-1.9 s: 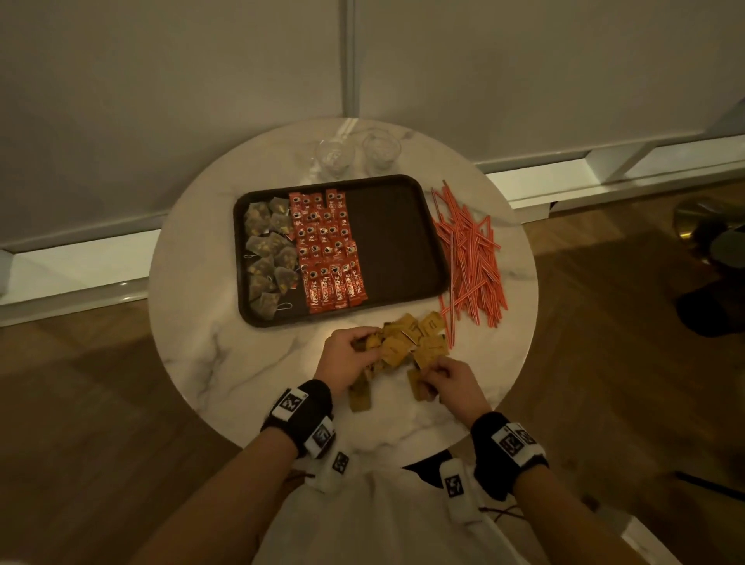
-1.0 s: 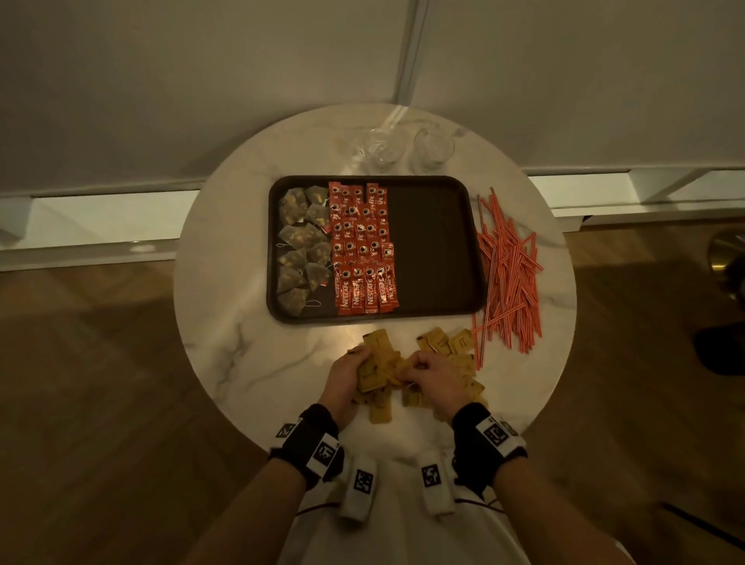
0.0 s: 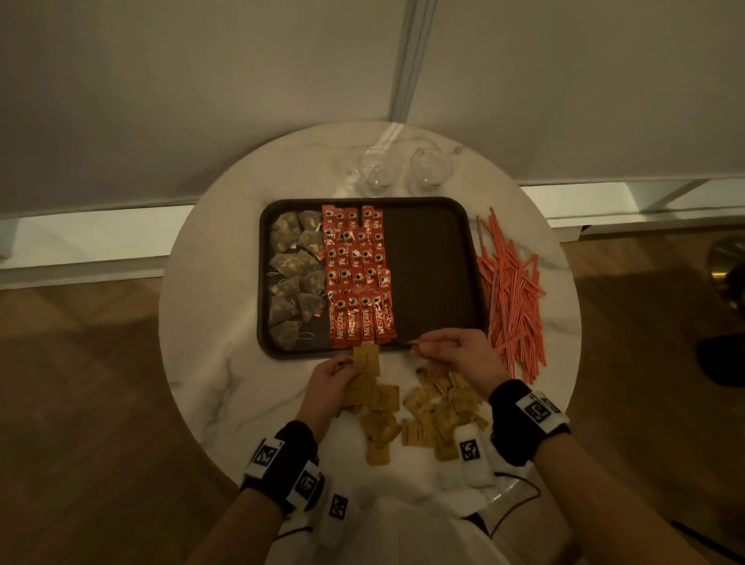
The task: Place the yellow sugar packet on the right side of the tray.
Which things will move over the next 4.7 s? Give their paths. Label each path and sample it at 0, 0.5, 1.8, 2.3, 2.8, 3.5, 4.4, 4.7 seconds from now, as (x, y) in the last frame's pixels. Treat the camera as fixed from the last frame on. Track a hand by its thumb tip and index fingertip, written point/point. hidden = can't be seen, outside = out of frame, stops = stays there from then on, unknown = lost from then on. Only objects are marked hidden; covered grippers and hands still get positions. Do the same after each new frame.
bunch of yellow sugar packets: (362, 373) (364, 338) (359, 329) (380, 350) (378, 372) (382, 358) (371, 342) (371, 337)
yellow sugar packet: (413, 345) (411, 261) (392, 216) stops
yellow sugar packet: hidden hidden hidden (397, 313) (404, 337) (404, 343) (430, 283) (420, 247)
left hand: (360, 361)/(368, 362) (362, 322)/(368, 325) (354, 317)/(363, 316) (387, 335)/(388, 330) (393, 354)/(389, 346) (403, 345)/(403, 336) (379, 315)/(382, 325) (378, 314)/(382, 329)
right hand: (422, 349)/(420, 342) (411, 248)/(412, 248) (398, 244)/(394, 234) (404, 313)/(399, 317) (410, 341)/(409, 340) (434, 338)/(422, 326) (435, 292)/(438, 288) (428, 253)/(429, 254)

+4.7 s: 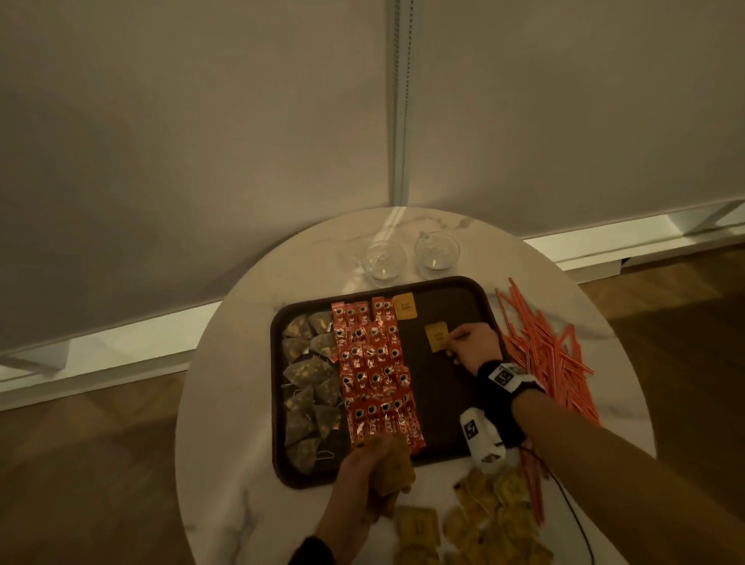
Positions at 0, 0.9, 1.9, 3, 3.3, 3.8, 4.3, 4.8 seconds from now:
bunch of yellow sugar packets: (391, 471) (388, 455) (383, 550) (361, 498) (376, 472) (383, 456) (379, 468) (374, 486)
yellow sugar packet: (438, 337) (423, 304) stops
yellow sugar packet: hidden hidden (432, 533) (428, 434) (443, 392) (411, 332) (407, 321) (406, 322)
left hand: (395, 444)/(404, 454) (390, 437)/(398, 437) (385, 513)/(410, 512) (376, 481)/(369, 469) (382, 456)/(382, 446) (388, 440)/(388, 441) (383, 452)/(386, 447) (376, 479)/(384, 463)
right hand: (448, 342)/(448, 346) (427, 303)/(438, 305) (430, 529)/(424, 535) (439, 435)/(435, 427) (445, 389)/(446, 383) (413, 325)/(414, 320) (407, 313)/(410, 308) (407, 303)/(418, 305)

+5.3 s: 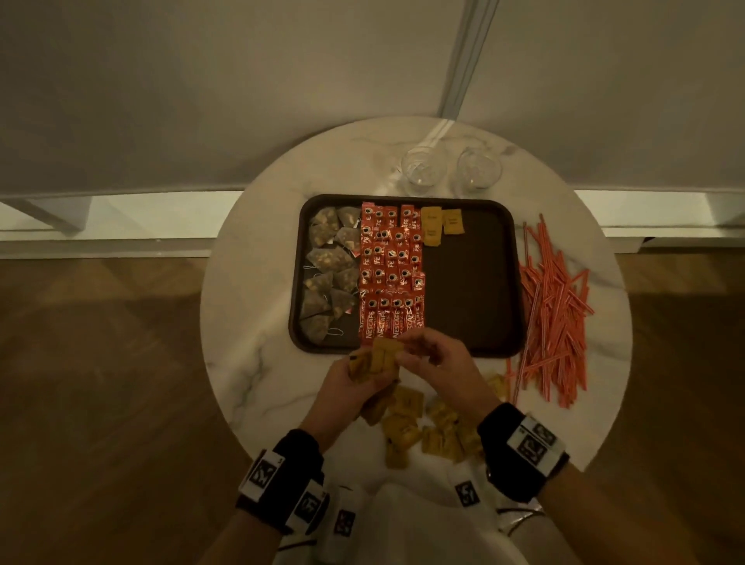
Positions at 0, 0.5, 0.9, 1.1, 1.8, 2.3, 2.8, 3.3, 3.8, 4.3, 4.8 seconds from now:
bunch of yellow sugar packets: (372, 373) (386, 409) (381, 399) (384, 392) (405, 322) (389, 316) (391, 339) (387, 339) (388, 340) (371, 371) (369, 402)
yellow sugar packet: (385, 354) (428, 393) (417, 377) (420, 370) (436, 308) (461, 247) (453, 238) stops
yellow sugar packet: hidden hidden hidden hidden hidden hidden hidden hidden hidden (390, 359) (400, 396)
left hand: (392, 368)/(394, 360) (392, 378)/(410, 393) (409, 389)/(414, 384) (411, 387)/(412, 379) (428, 323)/(426, 317) (403, 305)/(406, 304) (405, 334)/(406, 333) (404, 335)/(408, 333) (395, 329)/(400, 328) (392, 367)/(394, 356) (401, 398)/(399, 402)
right hand: (398, 356)/(395, 347) (430, 384)/(427, 389) (439, 354)/(417, 353) (430, 374)/(422, 371) (445, 317)/(444, 313) (469, 247)/(470, 248) (458, 231)/(464, 232) (451, 228)/(464, 232) (463, 249)/(467, 254) (411, 356)/(405, 365) (418, 377)/(409, 382)

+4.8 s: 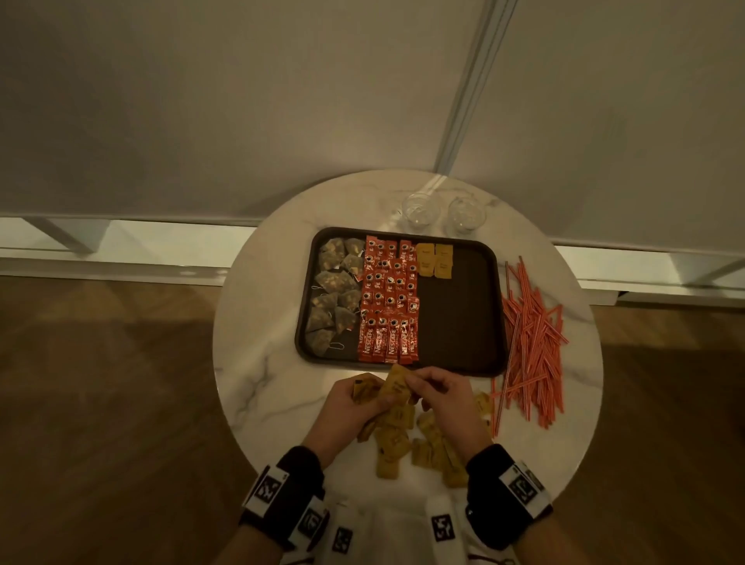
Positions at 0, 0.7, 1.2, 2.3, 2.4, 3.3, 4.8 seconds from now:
bunch of yellow sugar packets: (368, 396) (367, 376) (370, 358) (375, 368) (375, 371) (367, 368) (367, 394)
yellow sugar packet: (397, 383) (401, 378) (403, 366) (427, 276) stops
left hand: (397, 393)/(395, 397) (389, 369)/(391, 363) (389, 352)/(393, 354) (382, 363)/(388, 363) (381, 366)/(387, 366) (382, 356)/(380, 353) (388, 369)/(393, 379)
right hand: (412, 377)/(404, 382) (407, 373)/(401, 368) (413, 376)/(410, 373) (431, 274)/(433, 274) (429, 274)/(433, 272) (422, 325)/(424, 346) (404, 404)/(398, 402)

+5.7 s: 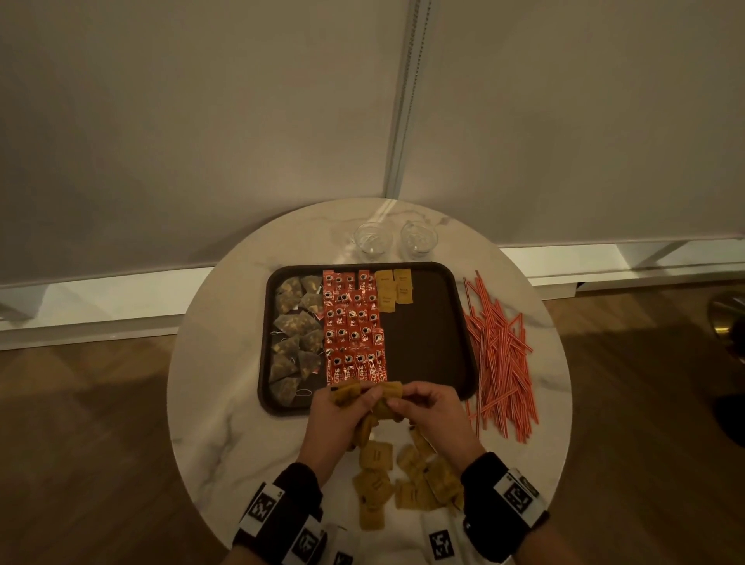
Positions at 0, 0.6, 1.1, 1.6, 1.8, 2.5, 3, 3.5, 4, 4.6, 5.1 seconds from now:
bunch of yellow sugar packets: (356, 407) (359, 421) (359, 420) (351, 427) (349, 426) (340, 423) (341, 465) (344, 502) (350, 510) (353, 502) (356, 519)
yellow sugar packet: (389, 394) (415, 332) (405, 301) stops
yellow sugar packet: hidden hidden hidden hidden hidden hidden (347, 441) (373, 471) (383, 480) (385, 511) (388, 516)
left hand: (374, 388)/(378, 384) (353, 387)/(370, 396) (357, 395)/(370, 400) (352, 407)/(363, 413) (351, 408)/(362, 412) (346, 407)/(348, 403) (359, 445)/(366, 441) (364, 469)/(361, 455) (367, 480)/(368, 472) (383, 483)/(387, 473) (375, 484)/(382, 487)
right hand: (391, 402)/(387, 397) (419, 336)/(422, 333) (409, 301)/(411, 299) (410, 294)/(412, 291) (411, 291)/(413, 290) (418, 336)/(415, 337) (360, 434)/(355, 432) (396, 441)/(378, 442) (394, 464)/(390, 464) (388, 492)/(383, 489) (391, 495)/(384, 495)

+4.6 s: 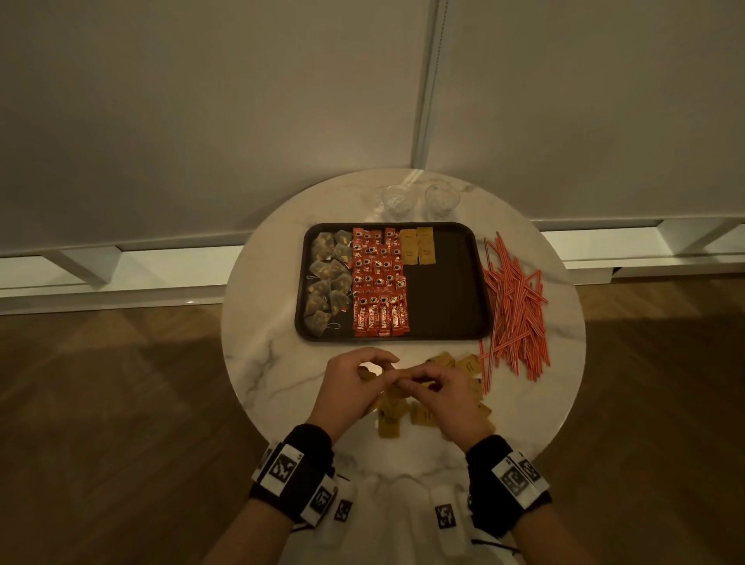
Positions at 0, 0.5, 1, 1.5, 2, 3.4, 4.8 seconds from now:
bunch of yellow sugar packets: (370, 382) (373, 397) (367, 383) (370, 358) (369, 327) (354, 356) (356, 348)
yellow sugar packet: (396, 382) (399, 387) (404, 387) (422, 328) (421, 265) (406, 257) (406, 257)
yellow sugar packet: hidden hidden hidden hidden hidden (368, 331) (404, 322)
left hand: (396, 370)/(400, 362) (389, 372)/(396, 374) (373, 384)/(373, 365) (378, 344)/(379, 334) (365, 313)/(372, 305) (358, 331)/(365, 326) (367, 318)/(372, 318)
right hand: (400, 381)/(396, 376) (403, 382)/(397, 382) (408, 382)/(406, 390) (426, 323)/(424, 324) (421, 265)/(422, 263) (390, 315)/(373, 333) (414, 318)/(412, 313)

